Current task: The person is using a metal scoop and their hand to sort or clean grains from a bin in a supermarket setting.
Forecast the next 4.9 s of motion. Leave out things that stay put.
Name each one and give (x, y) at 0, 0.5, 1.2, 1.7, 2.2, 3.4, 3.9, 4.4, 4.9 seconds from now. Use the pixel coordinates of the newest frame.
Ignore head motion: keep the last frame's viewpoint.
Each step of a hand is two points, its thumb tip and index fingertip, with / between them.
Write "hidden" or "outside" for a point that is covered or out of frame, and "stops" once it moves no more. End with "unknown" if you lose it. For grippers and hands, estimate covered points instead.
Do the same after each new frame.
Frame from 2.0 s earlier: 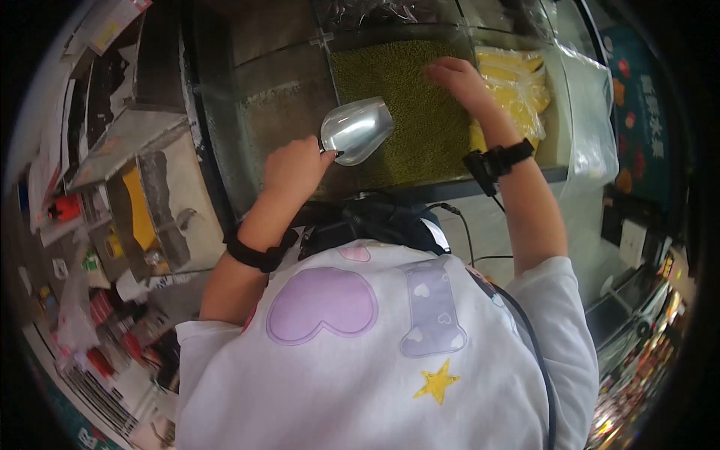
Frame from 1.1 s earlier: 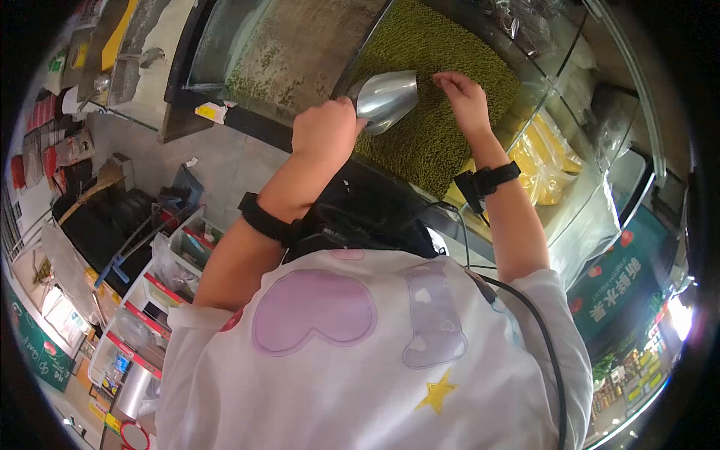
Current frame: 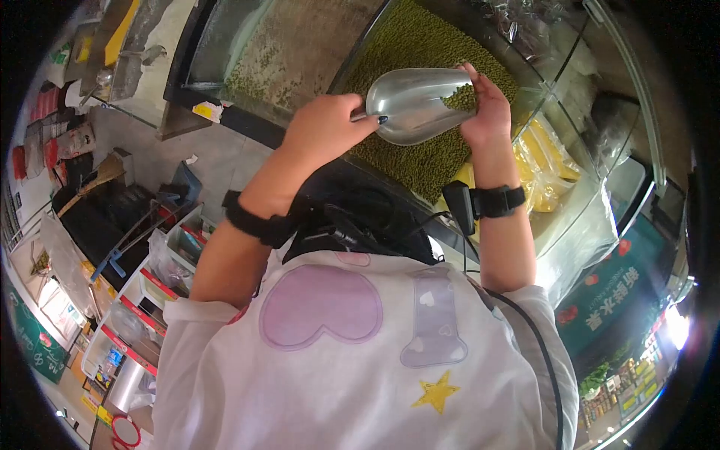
metal scoop: (414, 105) (414, 98) (339, 100) (288, 100) (292, 126) (157, 97) (124, 67) (137, 53) (225, 82)
left hand: (372, 118)/(354, 115) (336, 128)/(285, 125) (246, 161)/(201, 157) (212, 171)/(192, 161) (218, 189)/(185, 188) (127, 152)/(120, 156) (102, 109)/(96, 118) (109, 92)/(101, 100) (160, 114)/(140, 109)
right hand: (485, 74)/(463, 59) (524, 71)/(494, 39) (522, 69)/(486, 21) (513, 80)/(467, 53) (477, 74)/(442, 47) (259, 11)/(249, 10) outside outside (532, 88)/(497, 54)

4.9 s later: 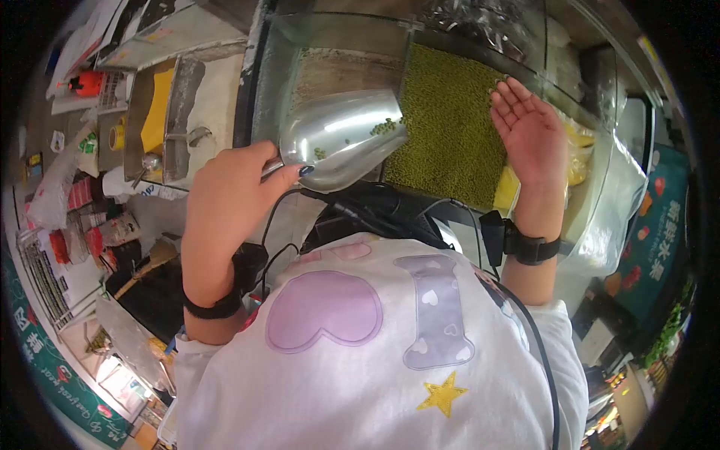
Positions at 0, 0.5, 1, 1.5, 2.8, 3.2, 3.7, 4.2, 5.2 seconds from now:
metal scoop: (339, 139) (397, 152) (467, 81) (454, 108) (427, 136) (427, 151) (455, 141) (482, 132) (501, 124)
left hand: (289, 168)/(261, 167) (350, 181)/(327, 168) (446, 81)/(445, 69) (429, 114)/(427, 111) (418, 153)/(410, 151) (426, 158)/(414, 159) (440, 159)/(429, 159) (459, 157)/(446, 149) (454, 127)/(438, 113)
right hand: (530, 91)/(501, 75) (576, 141)/(558, 124) (595, 195)/(584, 179) (590, 218)/(582, 206) (551, 185)/(542, 178) (559, 194)/(549, 186) (559, 200)/(550, 193) (559, 190)/(549, 180) (502, 115)/(482, 107)

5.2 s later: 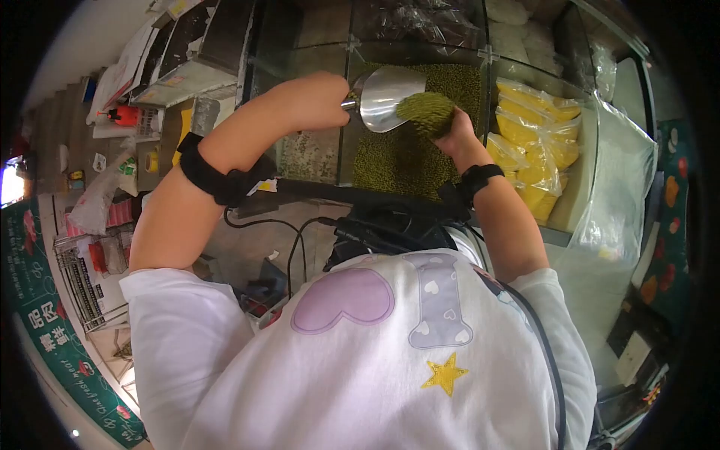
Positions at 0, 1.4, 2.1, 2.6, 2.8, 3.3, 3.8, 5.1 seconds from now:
metal scoop: (393, 98) (427, 82) (341, 104) (268, 143) (258, 123) (285, 98) (268, 139) (330, 165)
left hand: (335, 111)/(329, 106) (369, 105)/(368, 83) (317, 139)/(316, 132) (252, 180)/(250, 173) (239, 158)/(237, 150) (282, 111)/(288, 90) (250, 147)/(256, 146) (304, 164)/(306, 160)
right hand: (451, 103)/(431, 100) (466, 114)/(454, 113) (431, 148)/(431, 147) (392, 106)/(398, 103) (403, 120)/(407, 120) (417, 212)/(410, 224) (404, 241)/(397, 243) (456, 252)/(449, 250)

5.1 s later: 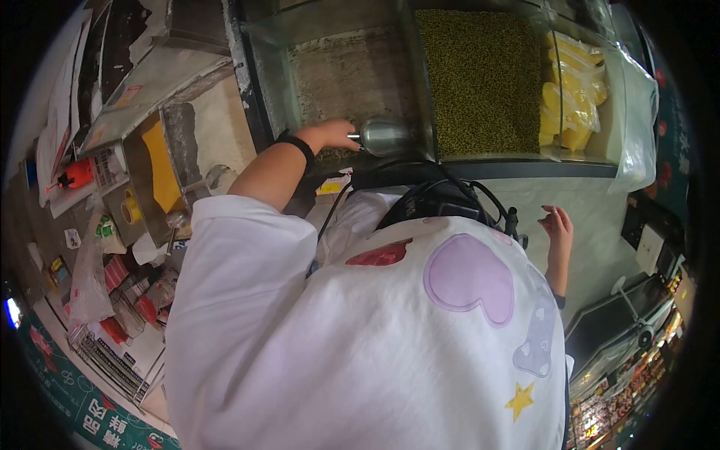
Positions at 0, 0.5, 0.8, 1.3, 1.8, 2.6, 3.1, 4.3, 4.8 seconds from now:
metal scoop: (385, 136) (375, 91) (381, 114) (310, 125) (323, 135) (335, 129) (346, 110) (184, 71) (158, 117)
left hand: (354, 144)/(348, 137) (350, 96)/(344, 83) (356, 118)/(380, 105) (287, 120)/(286, 120) (306, 106)/(310, 105) (322, 96)/(326, 94) (308, 84)/(315, 77) (116, 102)/(116, 108) (104, 163)/(110, 164)
right hand: (555, 205)/(546, 203) (548, 196)/(539, 194) (541, 207)/(533, 205) (531, 209)/(523, 208) (532, 209)/(524, 207) (530, 213)/(523, 211) (532, 192)/(523, 190) outside outside

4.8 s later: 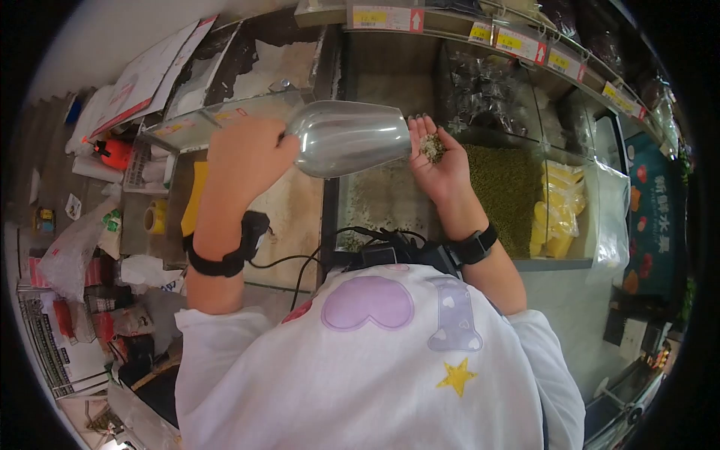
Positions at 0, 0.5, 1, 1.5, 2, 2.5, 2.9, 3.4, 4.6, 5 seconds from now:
metal scoop: (347, 138) (336, 182) (353, 175) (356, 175) (359, 177) (361, 177) (361, 178) (361, 179) (354, 185) (347, 181)
left hand: (285, 136)/(273, 142) (290, 195)/(286, 202) (310, 190)/(305, 198) (315, 188)/(309, 195) (317, 191)/(312, 199) (319, 193)/(312, 201) (319, 194)/(313, 202) (321, 195)/(314, 203) (314, 195)/(306, 204) (306, 198)/(300, 208)
right hand: (441, 127)/(425, 117) (437, 136)/(416, 127) (424, 133)/(399, 123) (421, 135)/(397, 125) unknown

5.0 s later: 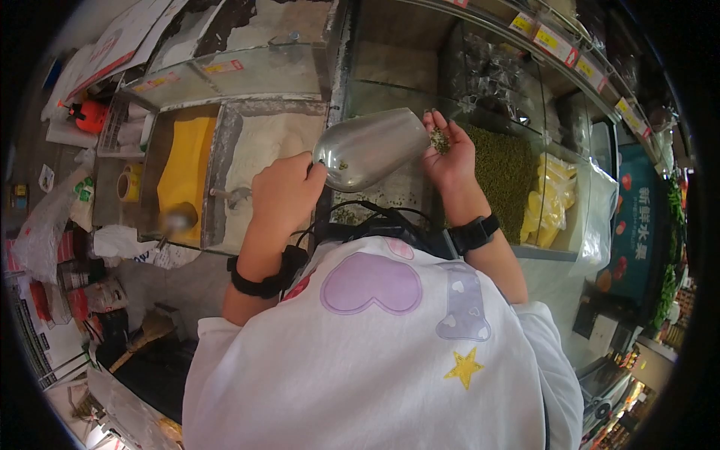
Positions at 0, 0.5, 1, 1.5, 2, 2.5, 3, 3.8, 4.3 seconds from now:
metal scoop: (367, 148) (375, 163) (366, 166) (356, 170) (370, 152) (370, 164) (362, 147) (384, 153) (384, 152)
right hand: (446, 120)/(430, 108) (444, 124)/(422, 112) (438, 115)/(412, 104) (426, 123)/(406, 116) (424, 123)/(402, 117) (427, 124)/(404, 114) (461, 120)/(453, 117) (446, 111)/(417, 95) (440, 111)/(415, 95)

